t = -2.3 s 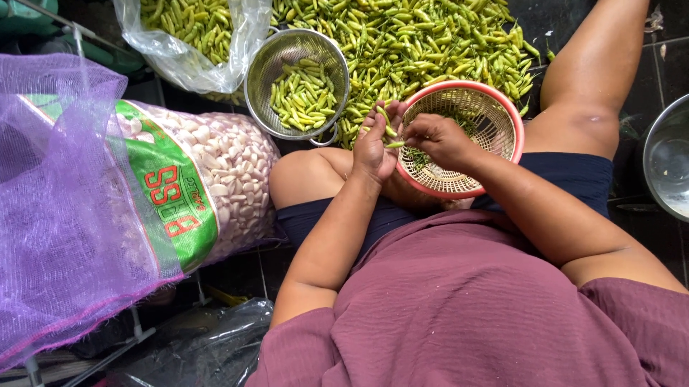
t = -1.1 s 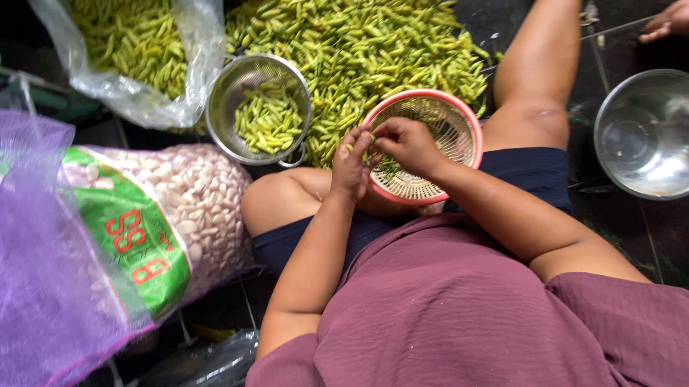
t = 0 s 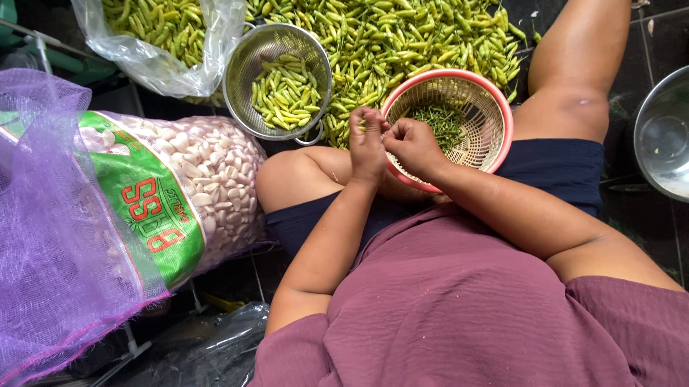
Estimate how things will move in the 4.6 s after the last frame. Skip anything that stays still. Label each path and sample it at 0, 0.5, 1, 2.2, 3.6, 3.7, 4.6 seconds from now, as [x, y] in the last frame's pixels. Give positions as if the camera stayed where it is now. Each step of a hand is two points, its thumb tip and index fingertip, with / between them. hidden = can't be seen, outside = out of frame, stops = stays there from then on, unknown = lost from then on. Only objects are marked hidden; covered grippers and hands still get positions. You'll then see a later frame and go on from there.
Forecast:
handful of green chili peppers: hidden hidden hidden hidden hidden [414, 55] [363, 130]
left hand: [368, 112]/[372, 114] [309, 81]/[262, 77] [356, 107]/[339, 91] [361, 125]/[348, 108] [355, 121]/[333, 103] [358, 121]/[341, 106] [351, 117]/[368, 111]
right hand: [383, 144]/[385, 144] [444, 114]/[441, 117] [405, 126]/[407, 120] [392, 66]/[405, 57] [401, 52]/[408, 30] [402, 60]/[409, 39] [371, 145]/[362, 128]

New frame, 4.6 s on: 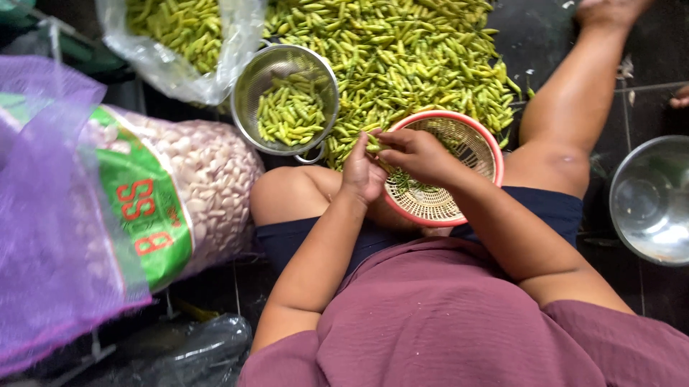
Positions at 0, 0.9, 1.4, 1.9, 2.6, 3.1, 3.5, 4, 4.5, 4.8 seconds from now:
handful of green chili peppers: [374, 145] [403, 157] [404, 159] [403, 158] [397, 153] [396, 149] [407, 150] [402, 152] [410, 164] [391, 149]
left hand: [361, 131]/[377, 128] [405, 144]/[404, 139] [394, 137]/[400, 146] [389, 133]/[401, 139] [382, 132]/[397, 136] [370, 129]/[385, 131] [402, 139]/[400, 132] [416, 157]/[411, 135] [419, 176]/[412, 140] [401, 149]/[387, 125]
right hand: [382, 162]/[375, 144] [416, 149]/[416, 139] [415, 152]/[411, 150] [409, 160]/[411, 156] [409, 166]/[413, 162] [415, 173]/[420, 171] [426, 162]/[431, 162] [436, 152]/[445, 145] [413, 172]/[414, 170] [432, 172]/[427, 168]

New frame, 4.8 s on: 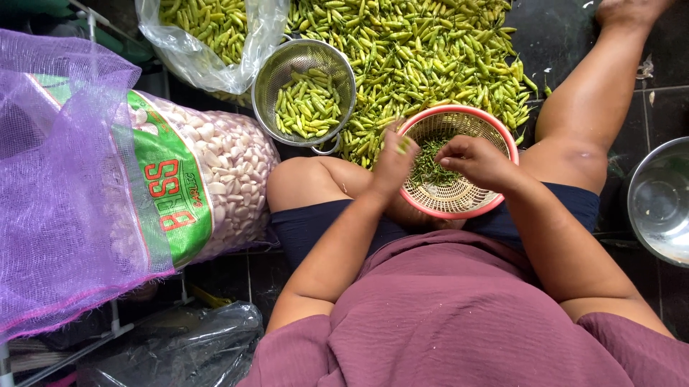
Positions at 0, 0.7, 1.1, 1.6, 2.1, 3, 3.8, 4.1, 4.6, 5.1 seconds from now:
green chili pepper: hidden hidden hidden hidden hidden [420, 135] [420, 140] [352, 103] hidden hidden
left hand: [413, 145]/[400, 121] [372, 117]/[360, 102] [417, 140]/[414, 133] [389, 124]/[392, 116] [384, 119]/[378, 114] [412, 132]/[412, 126] [431, 151]/[424, 141] [366, 101]/[363, 92] [371, 120]/[363, 105] [409, 149]/[408, 139]
right hand: [443, 168]/[439, 164] [421, 81]/[425, 78] [414, 125]/[415, 122] [416, 103]/[421, 86] [407, 81]/[408, 78] [420, 123]/[421, 121] [433, 128]/[436, 128] [449, 151]/[442, 145] [425, 87]/[426, 85] [416, 143]/[419, 142]

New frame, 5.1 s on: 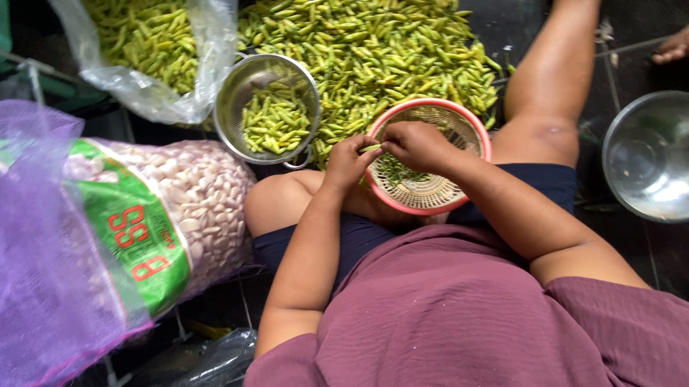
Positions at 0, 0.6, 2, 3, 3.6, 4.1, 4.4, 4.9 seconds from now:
green chili pepper: [371, 148] [366, 140] [383, 165] hidden hidden hidden hidden hidden
green chili pepper: hidden hidden hidden hidden [382, 140] [391, 142] [400, 152] hidden
left hand: [381, 154]/[379, 144] [366, 141]/[368, 134] [375, 154]/[379, 161] [330, 134]/[318, 122] [387, 144]/[381, 136] [394, 148]/[389, 141] [400, 156]/[394, 149] [313, 116]/[299, 103]
right hand: [386, 148]/[389, 147] [417, 161]/[419, 157] [394, 171]/[401, 171] [405, 67]/[408, 66] [383, 139]/[386, 137] [394, 138]/[397, 134] [404, 145]/[402, 140] [372, 119]/[375, 112]

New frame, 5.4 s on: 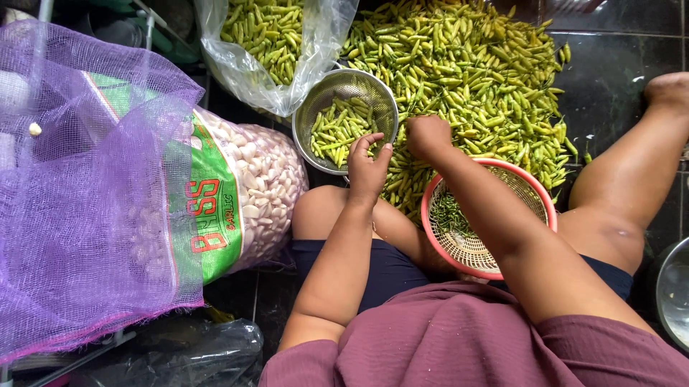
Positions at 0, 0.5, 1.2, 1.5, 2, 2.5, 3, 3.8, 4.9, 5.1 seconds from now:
green chili pepper: hidden hidden [449, 173] [445, 173] [407, 139] hidden hidden hidden hidden hidden
left hand: [390, 147]/[383, 136] [436, 153]/[431, 144] [447, 171]/[442, 161] [442, 170]/[438, 162] [409, 143]/[404, 130] [394, 138]/[388, 127] [435, 163]/[433, 156] [397, 147]/[389, 132] [396, 136]/[403, 128] [372, 128]/[386, 133]
right hand: [410, 135]/[413, 137] [439, 159]/[436, 153] [470, 179]/[463, 170] [446, 189]/[446, 187] [472, 205]/[477, 206] [438, 130]/[446, 126] [445, 173]/[446, 174] [428, 124]/[431, 117] [452, 158]/[450, 147] [421, 123]/[437, 119]

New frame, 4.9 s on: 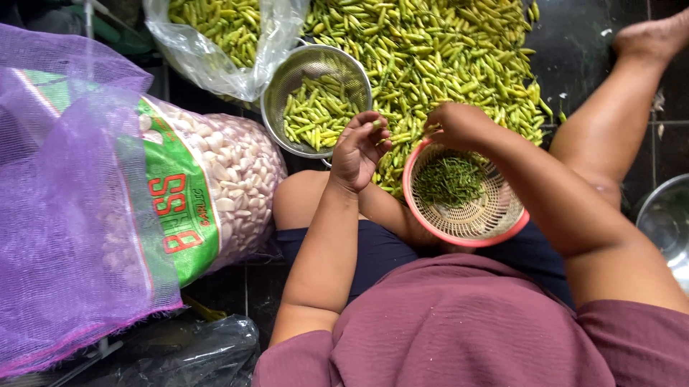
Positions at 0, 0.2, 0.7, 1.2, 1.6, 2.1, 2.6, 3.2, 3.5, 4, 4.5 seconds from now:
left hand: [368, 123]/[375, 114] [344, 118]/[359, 121] [423, 150]/[416, 141] [358, 118]/[327, 92] [375, 127]/[358, 107] [425, 150]/[418, 145] [394, 124]/[397, 122] [410, 134]/[405, 130] [407, 137]/[402, 132] [425, 155]/[421, 150] [362, 119]/[342, 99]
right hand: [429, 141]/[427, 130] [396, 109]/[412, 104] [423, 132]/[424, 136] [440, 133]/[444, 130] [402, 91]/[409, 90] [422, 160]/[425, 165] [448, 108]/[453, 97] [440, 106]/[445, 101] [441, 96]/[444, 93] [433, 161]/[430, 157] [430, 113]/[439, 107]

